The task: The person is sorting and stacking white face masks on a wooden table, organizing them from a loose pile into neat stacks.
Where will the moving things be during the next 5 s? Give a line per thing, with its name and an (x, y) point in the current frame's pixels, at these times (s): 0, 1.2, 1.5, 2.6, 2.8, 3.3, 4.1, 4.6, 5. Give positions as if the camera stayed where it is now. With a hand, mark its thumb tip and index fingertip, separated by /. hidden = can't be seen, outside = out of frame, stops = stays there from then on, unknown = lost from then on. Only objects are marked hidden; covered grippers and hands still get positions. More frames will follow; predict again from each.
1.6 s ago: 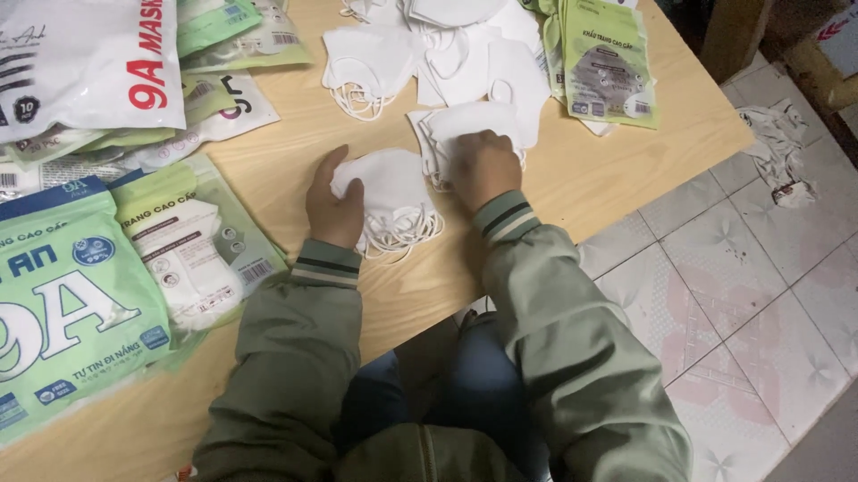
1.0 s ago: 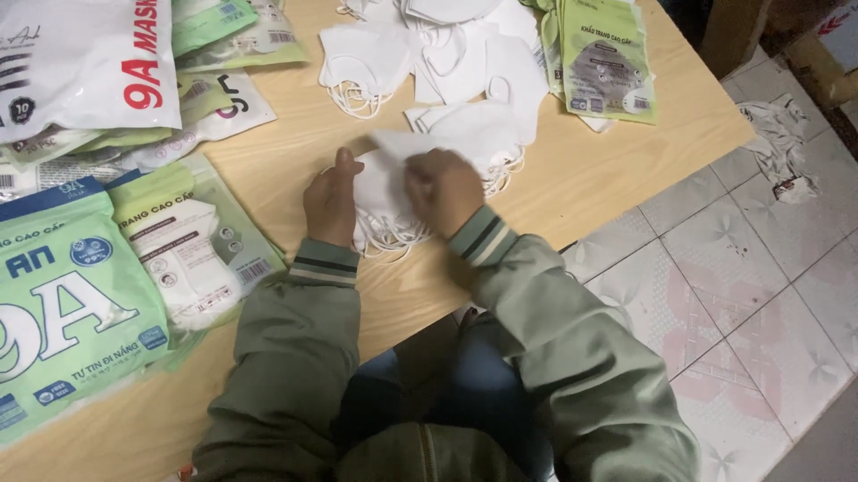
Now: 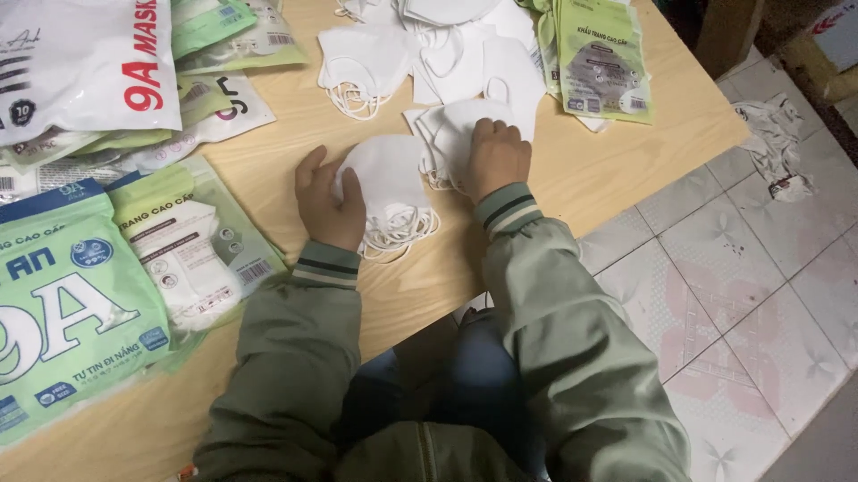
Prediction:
white face mask: (466, 125) (393, 173) (393, 173) hidden hidden hidden hidden hidden hidden
white face mask: hidden (468, 124) (459, 127) (396, 174) hidden hidden hidden hidden hidden
white face mask: hidden hidden hidden (458, 125) (388, 169) (387, 171) hidden hidden hidden
white face mask: hidden hidden hidden hidden (470, 134) (464, 126) (382, 157) (390, 168) (390, 168)
left hand: (345, 171)/(342, 164) (359, 188)/(361, 164) (360, 168)/(362, 160) (360, 167)/(359, 167) (357, 154)/(366, 168) (349, 174)/(346, 164) (353, 174)/(316, 144) (352, 186)/(360, 166) (355, 174)/(362, 166)
right hand: (479, 156)/(483, 145) (462, 161)/(461, 152) (457, 144)/(455, 138) (461, 144)/(461, 135) (399, 188)/(400, 171) (458, 159)/(457, 149) (375, 205)/(371, 190) (457, 159)/(461, 149) (475, 138)/(475, 131)

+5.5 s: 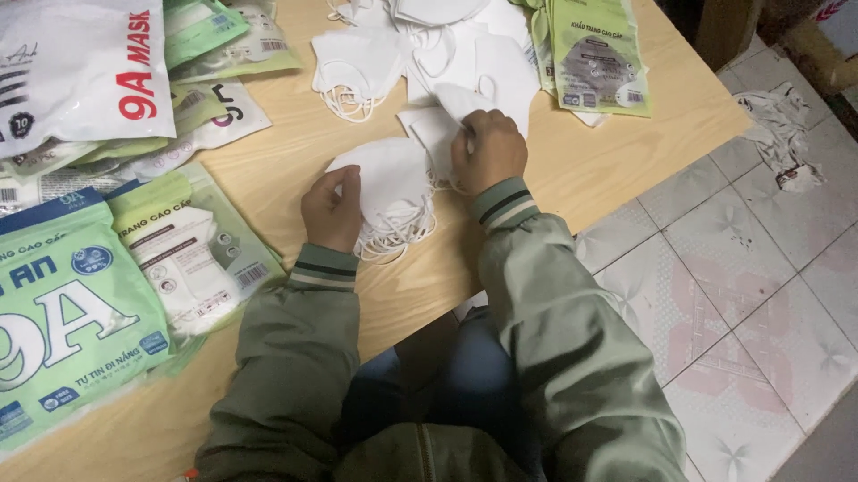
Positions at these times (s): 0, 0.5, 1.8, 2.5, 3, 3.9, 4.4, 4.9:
white face mask: (463, 107) (371, 170) hidden hidden hidden hidden hidden hidden
white face mask: hidden (463, 137) (370, 163) (377, 168) hidden hidden hidden hidden
white face mask: hidden hidden (462, 137) (462, 111) (365, 165) (372, 173) hidden hidden
white face mask: hidden hidden hidden hidden (459, 137) (411, 145) (379, 170) (379, 170)
left hand: (350, 174)/(355, 171) (344, 181)/(350, 177) (344, 178)/(346, 164) (349, 180)/(353, 164) (346, 179)/(346, 172) (349, 165)/(356, 167) (346, 175)/(340, 160) (350, 178)/(356, 165)
right hand: (465, 134)/(468, 127) (389, 170)/(389, 163) (389, 172)/(383, 166) (466, 137)/(464, 131) (377, 176)/(379, 167) (424, 150)/(421, 136) (429, 169)/(437, 146) (456, 160)/(459, 148)

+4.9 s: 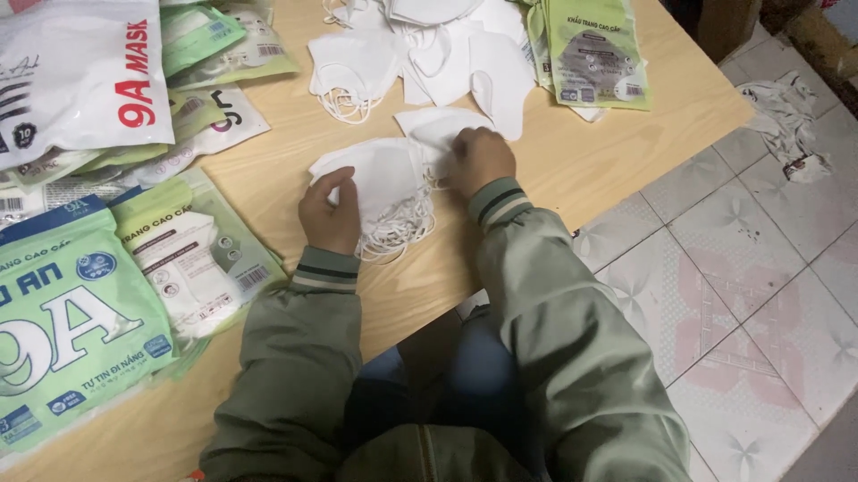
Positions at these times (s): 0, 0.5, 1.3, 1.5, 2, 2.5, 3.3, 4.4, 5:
stack of white face masks: (382, 195) (382, 195) (382, 195) (382, 195) (382, 195) (382, 195) (382, 195) (440, 128) (463, 130)
white face mask: (444, 130) (366, 160) (373, 161) (373, 161) hidden hidden hidden hidden hidden
white face mask: hidden (448, 134) (444, 125) (426, 129) (365, 164) (373, 161) (373, 161) hidden hidden
white face mask: hidden hidden hidden hidden (442, 124) (436, 134) (446, 87) (295, 155) (358, 186)
left hand: (346, 181)/(351, 168) (344, 176)/(350, 181) (334, 170)/(332, 180) (330, 174)/(338, 194) (342, 173)/(331, 153) (334, 184)/(332, 176) (335, 162)/(337, 160) (280, 158)/(270, 154) (333, 183)/(284, 132)
right hand: (452, 161)/(455, 148) (373, 209)/(368, 191) (460, 144)/(457, 135) (443, 133)/(444, 120) (413, 148)/(406, 139) (444, 166)/(436, 146) (473, 120)/(473, 113) (410, 182)/(402, 151) (450, 149)/(447, 135)

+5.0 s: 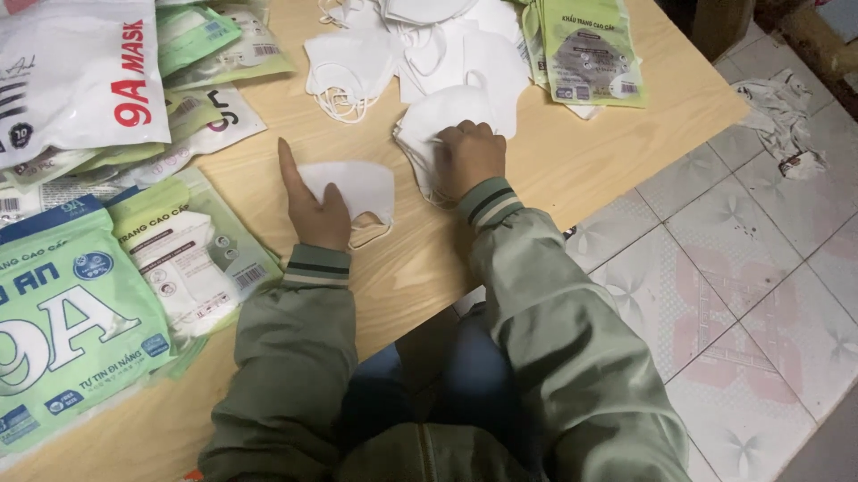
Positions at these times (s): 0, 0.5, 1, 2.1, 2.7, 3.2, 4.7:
white face mask: (446, 118) (377, 161) (380, 172) (359, 174) (367, 185) hidden hidden
white face mask: hidden hidden hidden (452, 123) (448, 121) (381, 168) (350, 187)
left hand: (326, 189)/(276, 139) (348, 168)/(357, 172) (340, 180)/(346, 181) (332, 161)/(326, 153) (330, 184)/(336, 158) (331, 158)/(345, 164) (320, 195)/(291, 158)
right hand: (444, 153)/(440, 139) (383, 183)/(374, 171) (412, 152)/(415, 132) (403, 154)/(400, 149) (460, 153)/(458, 148) (411, 172)/(402, 162) (421, 174)/(421, 163)

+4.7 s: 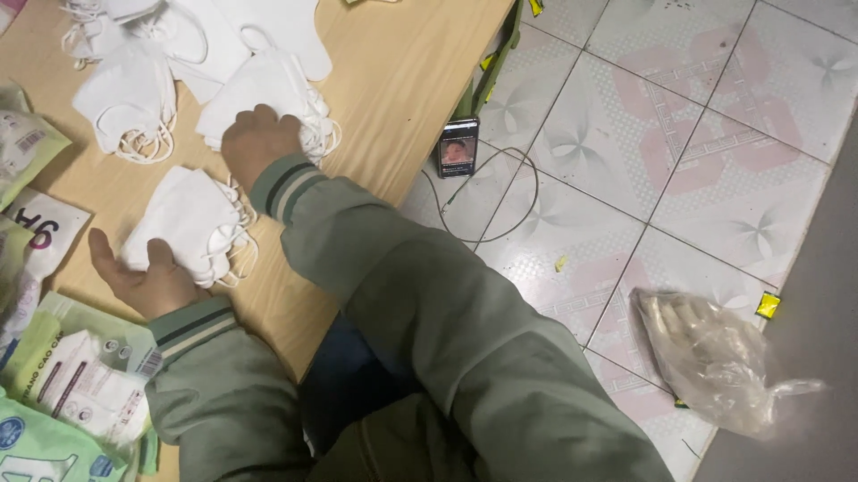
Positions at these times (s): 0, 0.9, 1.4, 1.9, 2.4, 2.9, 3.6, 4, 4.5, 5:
white face mask: (261, 94) (179, 207) (199, 207) hidden hidden hidden hidden hidden hidden hidden
white face mask: hidden (260, 104) (259, 88) (173, 205) (194, 203) (194, 203) hidden hidden hidden hidden
white face mask: hidden hidden hidden (264, 104) (257, 86) (249, 95) (203, 203) (203, 203) hidden hidden
white face mask: hidden hidden hidden hidden hidden hidden (260, 87) (253, 86) (177, 198) (209, 204)
left hand: (156, 247)/(93, 232) (162, 231)/(149, 238) (167, 223)/(108, 207) (109, 213)/(150, 199) (156, 224)/(118, 206) (170, 224)/(168, 209) (164, 220)/(165, 213) (155, 219)/(146, 216) (153, 222)/(137, 214) (172, 228)/(164, 208)
right hand: (256, 161)/(248, 150) (175, 256)/(190, 239) (271, 147)/(256, 125) (187, 219)/(191, 217) (255, 143)/(245, 126) (250, 131)/(244, 127) (254, 152)/(249, 134) (243, 129)/(248, 130) (191, 245)/(194, 240) (273, 144)/(263, 137)

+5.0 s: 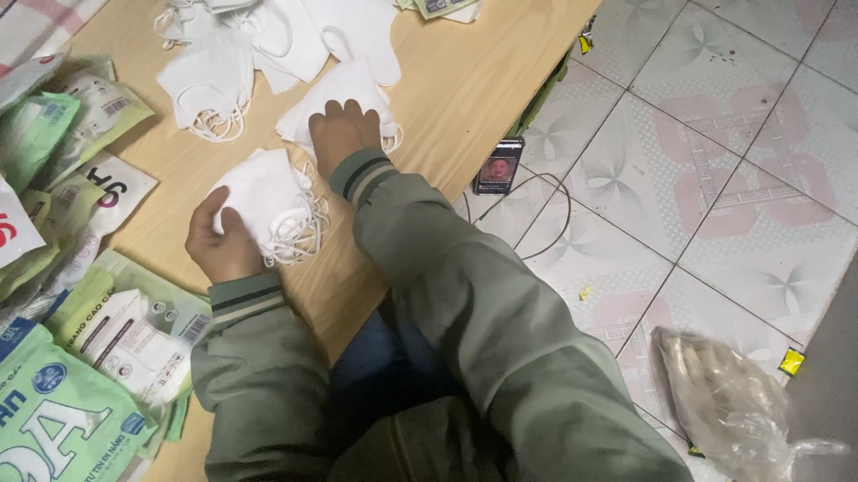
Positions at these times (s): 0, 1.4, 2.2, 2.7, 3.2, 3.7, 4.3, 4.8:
white face mask: hidden (338, 109) (322, 102) (247, 186) (264, 188) stops
white face mask: hidden hidden hidden (324, 110) (317, 105) (315, 106) (307, 102) (281, 87)
left hand: (225, 212)/(222, 192) (187, 191)/(236, 183) (244, 204)/(236, 191) (209, 189)/(233, 192) (226, 204)/(235, 201) (226, 213)/(229, 197) (227, 209)/(230, 195) (217, 196)/(228, 193)
right hand: (330, 146)/(322, 138) (274, 184)/(260, 159) (331, 142)/(333, 135) (265, 175)/(268, 175) (340, 149)/(335, 130) (337, 144)/(344, 136) (339, 132)/(339, 126) (300, 101)/(312, 105)

